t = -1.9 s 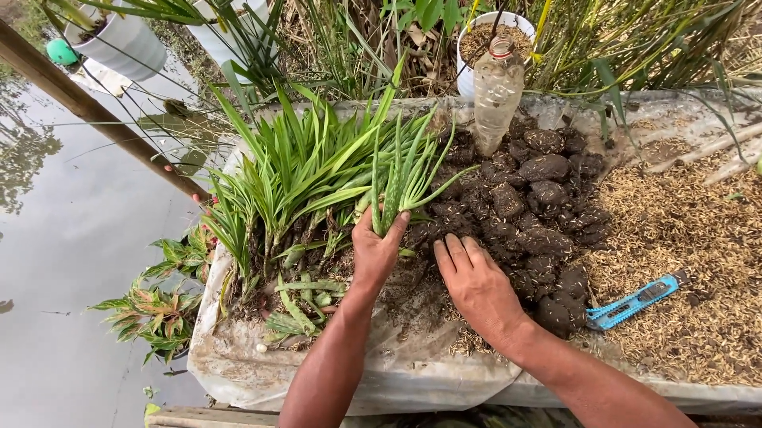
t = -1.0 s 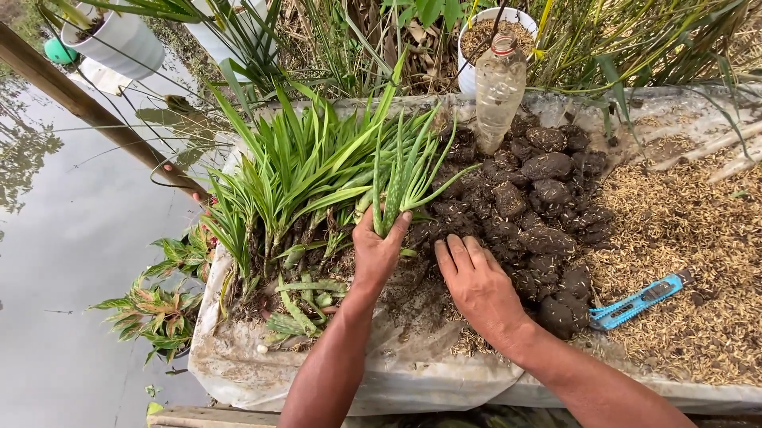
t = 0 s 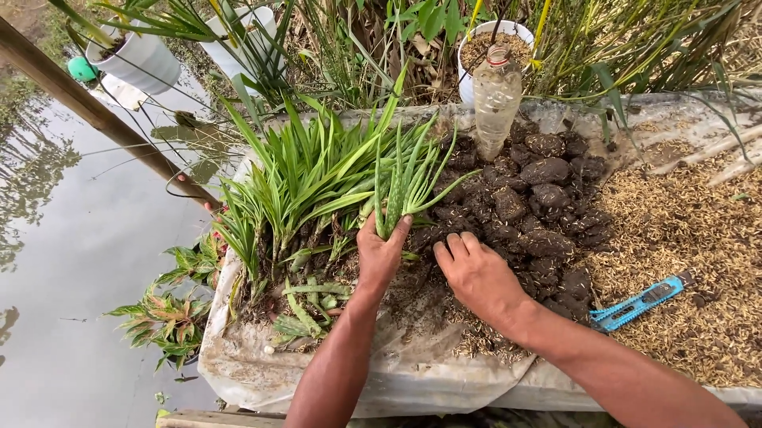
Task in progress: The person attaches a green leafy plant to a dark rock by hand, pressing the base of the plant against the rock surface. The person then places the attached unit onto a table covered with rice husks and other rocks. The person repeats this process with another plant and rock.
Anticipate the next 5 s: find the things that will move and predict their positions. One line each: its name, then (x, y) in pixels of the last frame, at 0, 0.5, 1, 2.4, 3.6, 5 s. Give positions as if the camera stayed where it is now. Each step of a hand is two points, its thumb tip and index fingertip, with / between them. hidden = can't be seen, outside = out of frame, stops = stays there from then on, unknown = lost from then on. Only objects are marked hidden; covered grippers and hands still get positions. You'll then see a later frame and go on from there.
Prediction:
dark rock-like mud lump: (469, 204) (580, 173) hidden hidden hidden hidden
right hand: (463, 265)/(440, 249) (486, 285)/(442, 249) (457, 271)/(443, 250) (478, 237)/(480, 216) (628, 145)/(584, 139) (560, 155)/(558, 149)

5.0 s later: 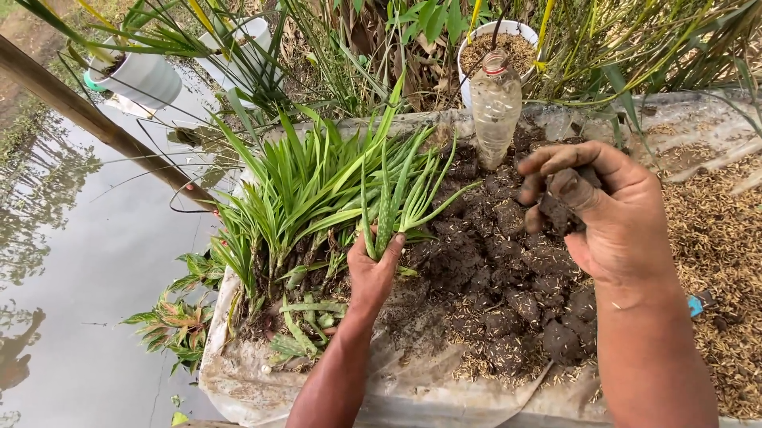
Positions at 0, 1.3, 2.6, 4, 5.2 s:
right hand: (555, 180)/(553, 173) (535, 178)/(537, 187) (552, 162)/(543, 213) (509, 176)/(487, 165) (568, 148)/(541, 162)

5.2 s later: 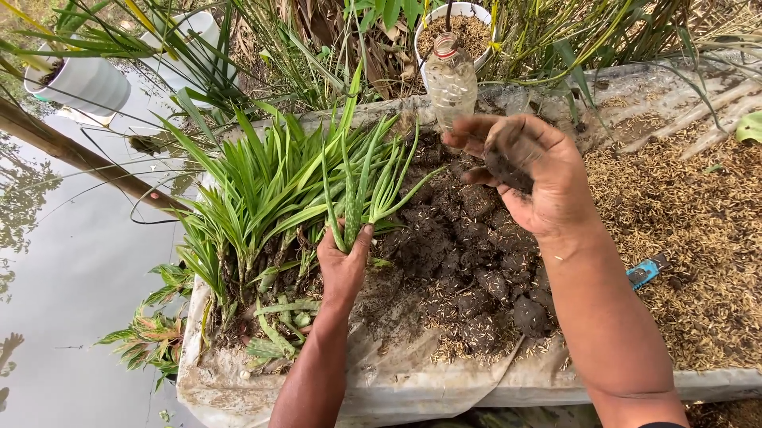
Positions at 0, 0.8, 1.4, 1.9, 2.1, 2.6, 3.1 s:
right hand: (509, 125)/(488, 141) (569, 101)/(553, 170) (512, 137)/(515, 126) (571, 126)/(543, 165) (557, 132)/(550, 185) (586, 120)/(565, 162) (551, 132)/(537, 171)

